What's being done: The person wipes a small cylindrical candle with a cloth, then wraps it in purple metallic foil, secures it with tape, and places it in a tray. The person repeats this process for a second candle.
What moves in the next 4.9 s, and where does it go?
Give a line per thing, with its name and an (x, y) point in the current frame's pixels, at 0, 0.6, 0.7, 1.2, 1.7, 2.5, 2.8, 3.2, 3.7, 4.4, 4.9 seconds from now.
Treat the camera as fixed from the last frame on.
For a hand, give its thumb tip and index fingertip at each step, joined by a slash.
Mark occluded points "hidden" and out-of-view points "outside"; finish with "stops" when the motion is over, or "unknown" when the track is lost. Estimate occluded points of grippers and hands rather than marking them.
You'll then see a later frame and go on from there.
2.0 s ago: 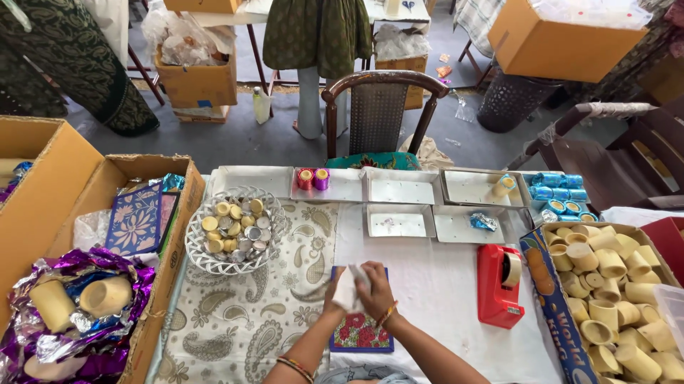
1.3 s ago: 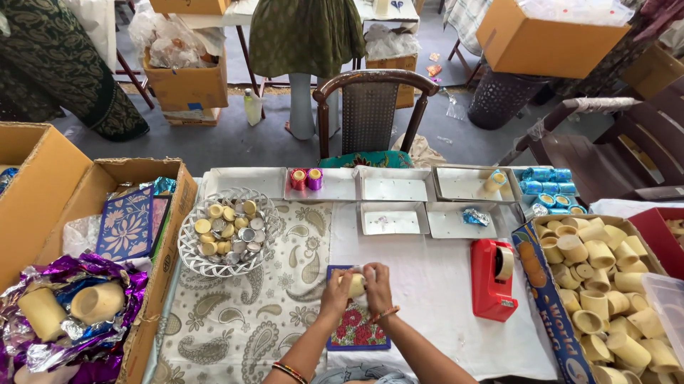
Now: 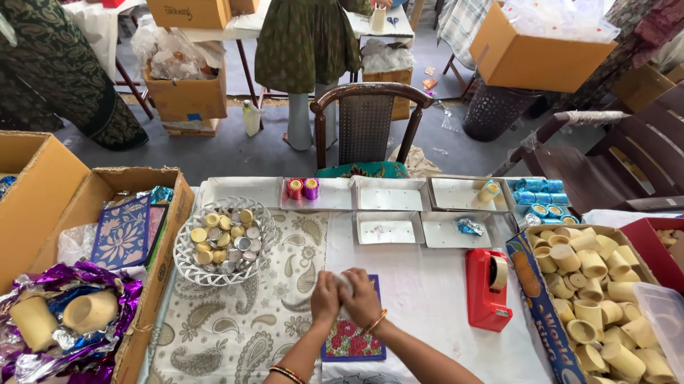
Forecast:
white wiping cloth: (343, 285) (351, 300) (340, 294) (351, 289) (346, 293) (359, 305) (349, 297) (352, 289) (356, 289) (352, 277) (347, 287)
left hand: (329, 274)/(335, 280) (334, 275)/(337, 279) (324, 282)/(337, 283) (341, 277)/(340, 286) (340, 277)/(339, 282) (345, 285)/(342, 289) (336, 279)/(337, 284) (348, 287)/(341, 283) (347, 286)/(341, 283) (336, 270)/(333, 273) (335, 278)/(340, 275)
right hand: (344, 278)/(344, 272) (343, 275)/(342, 276) (338, 287)/(338, 274) (351, 270)/(350, 255) (351, 276)/(348, 267) (351, 278)/(351, 286) (346, 275)/(342, 276) (348, 278)/(340, 279) (347, 283)/(349, 280) (359, 272)/(358, 266) (346, 282)/(349, 273)

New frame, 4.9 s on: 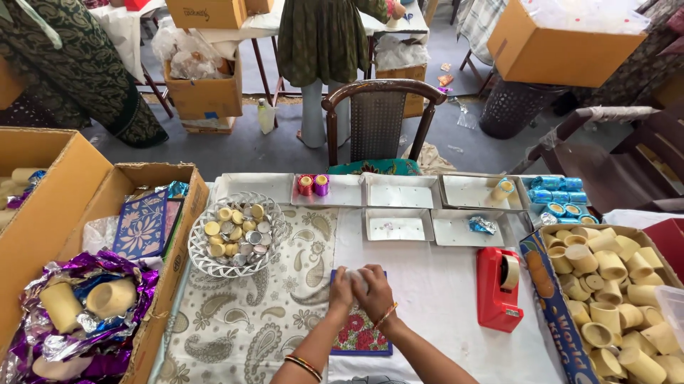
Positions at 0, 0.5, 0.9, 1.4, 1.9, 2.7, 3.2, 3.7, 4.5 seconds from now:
small cream cylindrical candle: hidden (356, 271) hidden hidden hidden (354, 274) (353, 276) (350, 276) (360, 289)
white wiping cloth: (357, 282) (370, 288) (358, 282) (360, 273) (358, 279) (366, 275) (366, 278) (358, 281) (369, 301)
left hand: (345, 273)/(351, 270) (363, 269)/(345, 251) (341, 270)/(351, 275) (358, 275)/(355, 264) (345, 273)/(356, 273) (358, 272)/(353, 265) (352, 278)/(347, 269) (350, 276)/(348, 267) (351, 271)/(350, 273)
right hand: (356, 276)/(359, 268) (375, 266)/(359, 268) (369, 269)/(367, 262) (369, 265)/(369, 256) (365, 272)/(369, 257) (368, 260)/(361, 259) (363, 257)/(355, 261) (353, 270)/(353, 263) (368, 273)/(357, 277)

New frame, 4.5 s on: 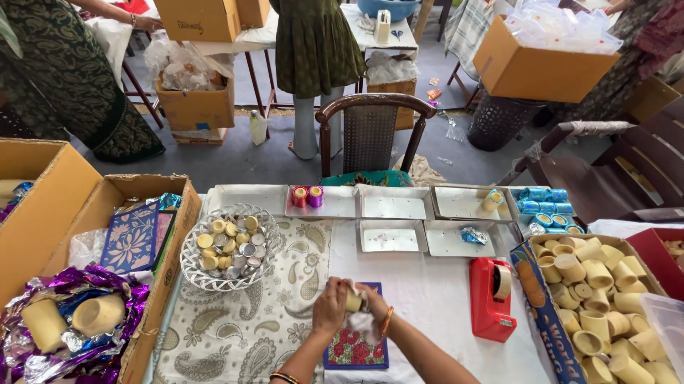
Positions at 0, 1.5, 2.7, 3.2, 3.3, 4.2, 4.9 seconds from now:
white wiping cloth: (361, 314) (365, 288) (374, 293) (368, 304) (359, 305) (361, 299) (356, 298)
left hand: (344, 283)/(342, 285) (359, 306)/(358, 281) (372, 299)/(357, 278) (371, 310)/(358, 291) (361, 300)/(350, 290) (360, 302)/(352, 293) (350, 293)/(345, 302)
right hand: (360, 285)/(350, 290) (363, 281)/(367, 278) (377, 282)/(378, 287) (370, 284)/(375, 291) (363, 288)/(370, 293) (363, 279)/(368, 281) (360, 280)/(357, 282)

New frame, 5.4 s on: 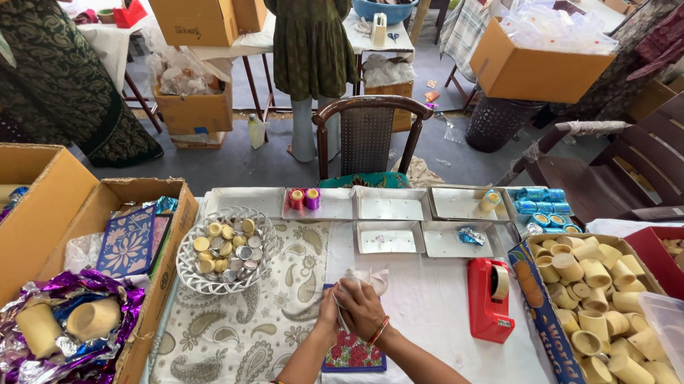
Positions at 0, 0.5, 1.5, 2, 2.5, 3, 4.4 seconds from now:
white wiping cloth: (366, 283) (366, 299) (372, 297) (364, 305) (347, 321) (354, 311) (350, 323)
left hand: (334, 283)/(342, 287) (353, 291)/(355, 299) (363, 305)/(357, 289) (358, 300)/(351, 288) (340, 291)/(357, 297) (344, 290)/(342, 297) (342, 290)/(361, 296)
right hand: (344, 294)/(345, 278) (359, 277)/(360, 275) (366, 281)/(366, 283) (361, 281)/(363, 281) (347, 306)/(346, 299) (351, 294)/(350, 287) (345, 300)/(350, 292)

